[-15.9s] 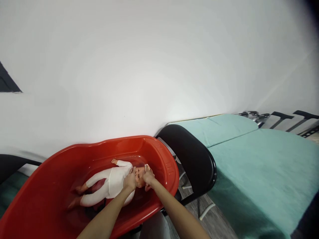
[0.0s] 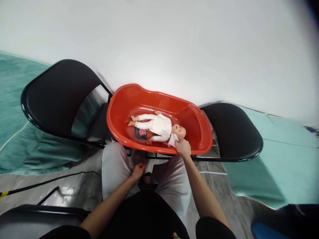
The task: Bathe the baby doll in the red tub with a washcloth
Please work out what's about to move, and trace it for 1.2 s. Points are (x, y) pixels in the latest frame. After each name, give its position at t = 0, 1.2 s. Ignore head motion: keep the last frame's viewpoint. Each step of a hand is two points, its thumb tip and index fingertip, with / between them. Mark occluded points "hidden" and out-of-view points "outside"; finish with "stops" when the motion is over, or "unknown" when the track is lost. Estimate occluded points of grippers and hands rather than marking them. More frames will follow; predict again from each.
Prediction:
left hand: (148, 166)/(145, 168) (159, 141)/(159, 130)

